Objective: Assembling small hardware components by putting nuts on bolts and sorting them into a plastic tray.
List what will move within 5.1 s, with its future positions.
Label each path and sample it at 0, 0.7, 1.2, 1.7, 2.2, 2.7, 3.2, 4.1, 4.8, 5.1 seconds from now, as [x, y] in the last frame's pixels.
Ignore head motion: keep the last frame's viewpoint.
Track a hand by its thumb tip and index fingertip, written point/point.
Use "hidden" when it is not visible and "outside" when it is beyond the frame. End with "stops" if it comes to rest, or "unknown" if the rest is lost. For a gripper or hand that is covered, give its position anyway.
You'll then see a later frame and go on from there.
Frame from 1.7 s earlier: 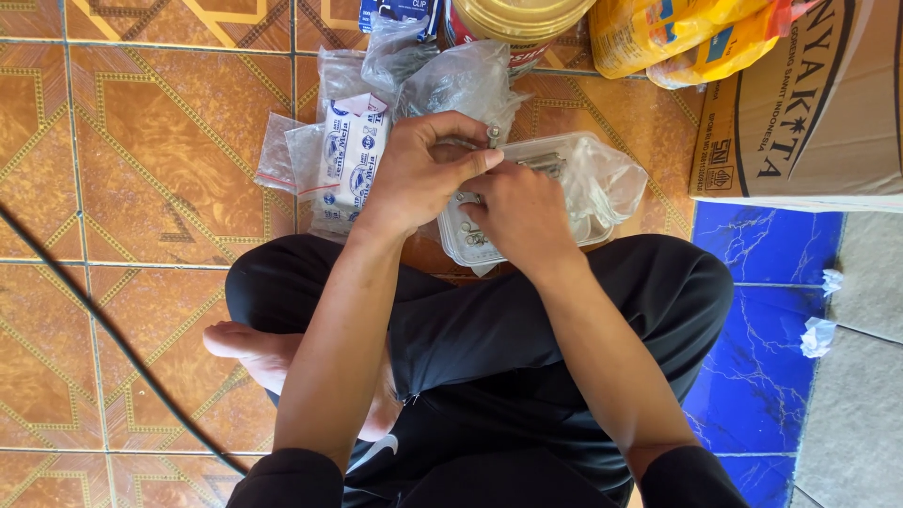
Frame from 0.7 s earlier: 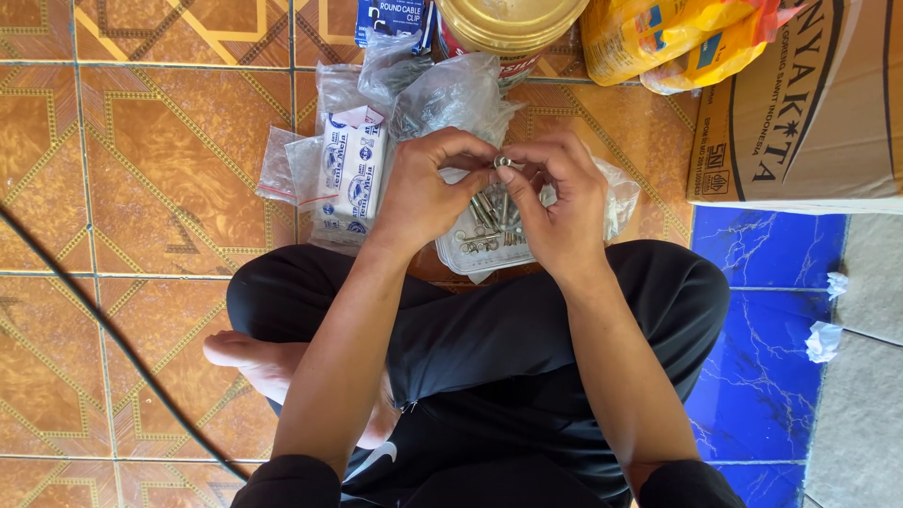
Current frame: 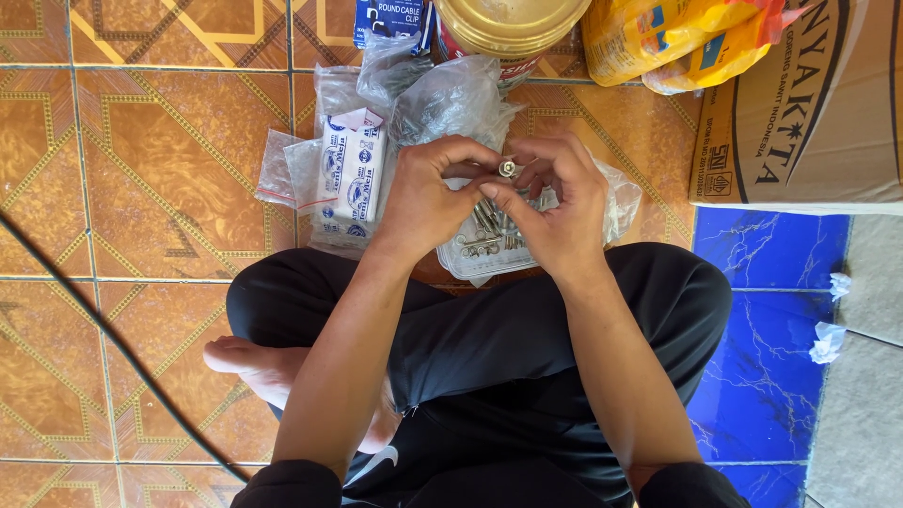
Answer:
small metal bolt with nut: [506, 168] [501, 157] [493, 147] [500, 162] [507, 170] [506, 180] [527, 183] hidden hidden hidden
small clear plastic bag: [619, 202] [619, 202] [619, 202] [619, 202] [619, 202] [619, 202] [619, 202] [557, 192] [549, 206] [559, 187]
left hand: [500, 185]/[504, 166] [496, 178]/[499, 156] [492, 172]/[489, 146] [497, 180]/[498, 157] [498, 187]/[501, 173] [504, 185]/[502, 179] [519, 192]/[514, 177] [522, 203]/[534, 193] [519, 212]/[557, 176] [514, 202]/[548, 165]
right hand: [481, 182]/[510, 145] [491, 172]/[518, 137] [505, 163]/[507, 150] [509, 156]/[498, 143] [489, 172]/[502, 147] [489, 178]/[503, 169] [504, 180]/[529, 173] [584, 171]/[584, 164] [555, 187]/[556, 179] [589, 167]/[582, 140]

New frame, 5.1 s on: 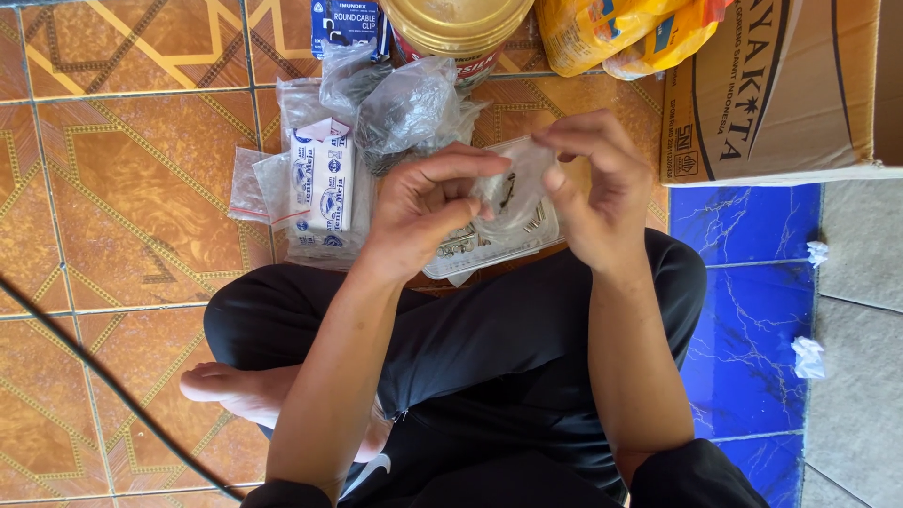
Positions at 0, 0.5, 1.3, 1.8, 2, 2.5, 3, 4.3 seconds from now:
small clear plastic bag: [514, 183] [488, 171] [473, 165] [477, 142] [496, 140] [530, 146] [538, 167] [537, 174]
clear plastic tray of bolts: [491, 230] [491, 230] [491, 230] [491, 230] [491, 230] [485, 228] [487, 220] [483, 212]
left hand: [474, 202]/[502, 163] [458, 195]/[472, 147] [448, 187]/[453, 129] [443, 166]/[447, 95] [461, 166]/[469, 89] [489, 168]/[505, 96] [505, 170]/[523, 123] [417, 175]/[429, 162]
right hand: [540, 162]/[533, 135] [540, 195]/[532, 177] [514, 215]/[511, 200] [503, 220]/[516, 203] [476, 238]/[477, 199] [491, 220]/[518, 148] [529, 194]/[554, 178] [532, 203]/[550, 178]

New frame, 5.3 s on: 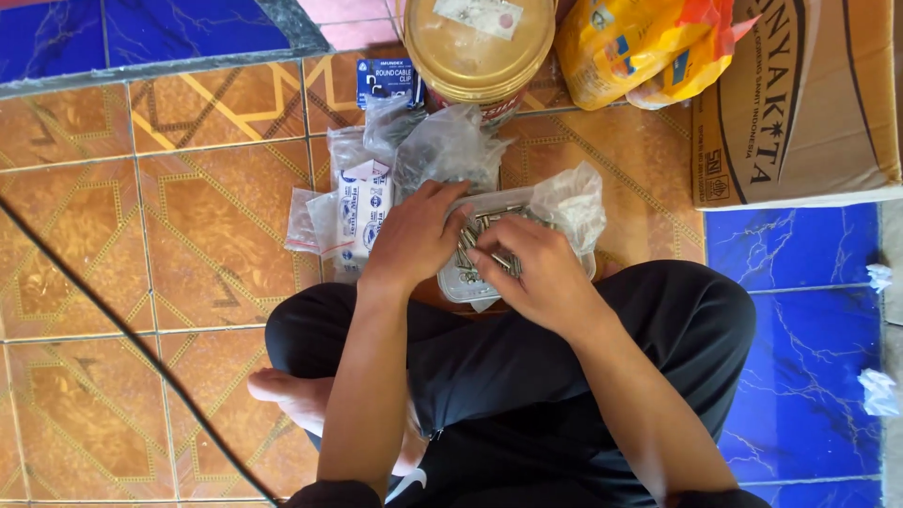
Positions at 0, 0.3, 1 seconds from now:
right hand: [473, 255]/[477, 253] [498, 265]/[499, 246] [487, 236]/[496, 198]

